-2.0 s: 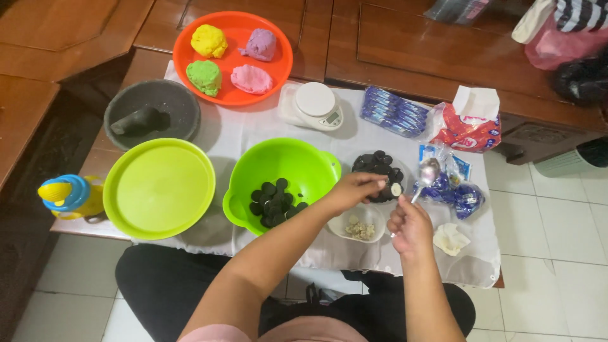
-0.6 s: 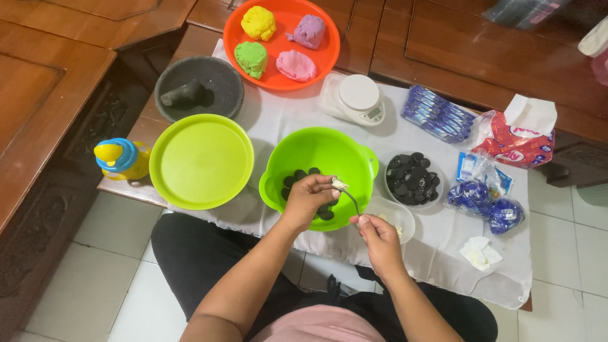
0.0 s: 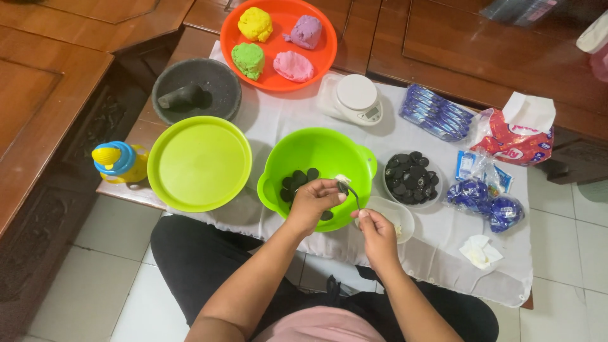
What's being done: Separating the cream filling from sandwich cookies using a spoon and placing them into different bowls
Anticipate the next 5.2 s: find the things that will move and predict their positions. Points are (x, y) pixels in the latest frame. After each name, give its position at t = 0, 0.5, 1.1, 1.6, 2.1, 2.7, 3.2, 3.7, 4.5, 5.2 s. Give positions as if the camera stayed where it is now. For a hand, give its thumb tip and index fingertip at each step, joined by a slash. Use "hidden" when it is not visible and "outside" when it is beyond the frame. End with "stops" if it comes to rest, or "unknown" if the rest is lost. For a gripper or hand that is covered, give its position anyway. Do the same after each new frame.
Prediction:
metal spoon: (355, 197) (361, 194) (357, 194) (366, 194) (398, 214) (431, 243) (418, 234) (414, 224) (425, 181) (425, 192)
dark cookie half, cream side: (341, 187) (341, 189) (347, 199) (348, 197) (390, 211) (397, 217) (388, 220) (398, 207) hidden hidden
white lump of cream filling: (342, 179) (349, 177) (343, 177) (358, 174) (393, 194) (403, 214) hidden hidden hidden hidden
left hand: (344, 199)/(339, 185) (344, 198)/(338, 180) (350, 213)/(344, 184) (354, 203)/(350, 190) (395, 212)/(389, 206) (400, 228)/(394, 216) (388, 227)/(387, 216) (397, 214)/(396, 204) (373, 200)/(373, 177) (324, 171)/(321, 166)
right hand: (361, 213)/(351, 214) (367, 213)/(355, 214) (364, 211)/(355, 212) (376, 210)/(367, 217) (407, 231)/(398, 233) (444, 261)/(435, 259) (434, 252)/(427, 245) (424, 248)/(415, 240) (412, 191)/(412, 194) (413, 208)/(410, 205)

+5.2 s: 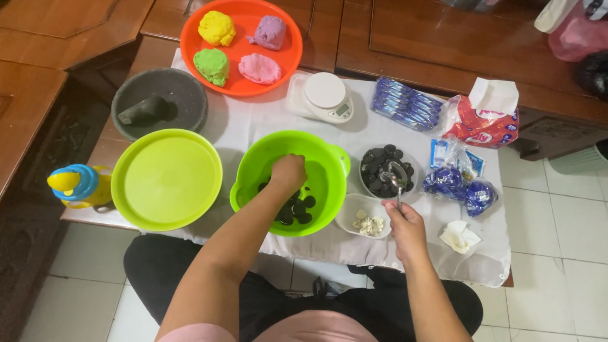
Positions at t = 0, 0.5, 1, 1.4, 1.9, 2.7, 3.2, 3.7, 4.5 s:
metal spoon: (399, 187) (335, 184) (334, 185) (389, 166) (399, 168) (332, 204) (334, 200) (339, 197) (342, 198)
dark sandwich cookie: hidden (322, 196) (320, 198) (315, 199) (312, 196) (312, 191) (320, 194) (325, 201) (328, 208)
plain dark cookie half: hidden hidden (323, 193) (376, 182) hidden hidden hidden hidden hidden
left hand: (300, 173)/(297, 168) (317, 195)/(317, 187) (321, 203)/(318, 194) (314, 202)/(316, 193) (311, 203)/(310, 188) (310, 203)/(309, 187) (323, 204)/(316, 188) (325, 209)/(318, 185) (329, 218)/(326, 197)
right hand: (388, 205)/(385, 201) (323, 205)/(327, 195) (327, 203)/(328, 199) (375, 182)/(374, 183) (404, 182)/(394, 181) (344, 226)/(338, 221) (343, 217)/(335, 213) (347, 218)/(339, 215) (352, 218)/(344, 215)

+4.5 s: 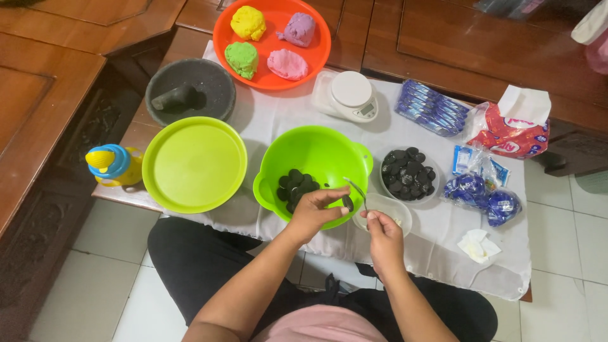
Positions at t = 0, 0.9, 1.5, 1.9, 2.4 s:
metal spoon: (362, 195) (439, 166) (405, 185) (362, 184) (383, 179)
dark sandwich cookie: (348, 203) (428, 174) hidden hidden hidden
left hand: (347, 213)/(346, 192) (309, 183)/(306, 173) (325, 194)/(326, 194) (348, 197)/(346, 193) (343, 203)/(349, 197)
right hand: (370, 215)/(362, 212) (431, 178)/(431, 177) (389, 205)/(390, 198) (351, 208)/(354, 199) (370, 200)/(367, 198)

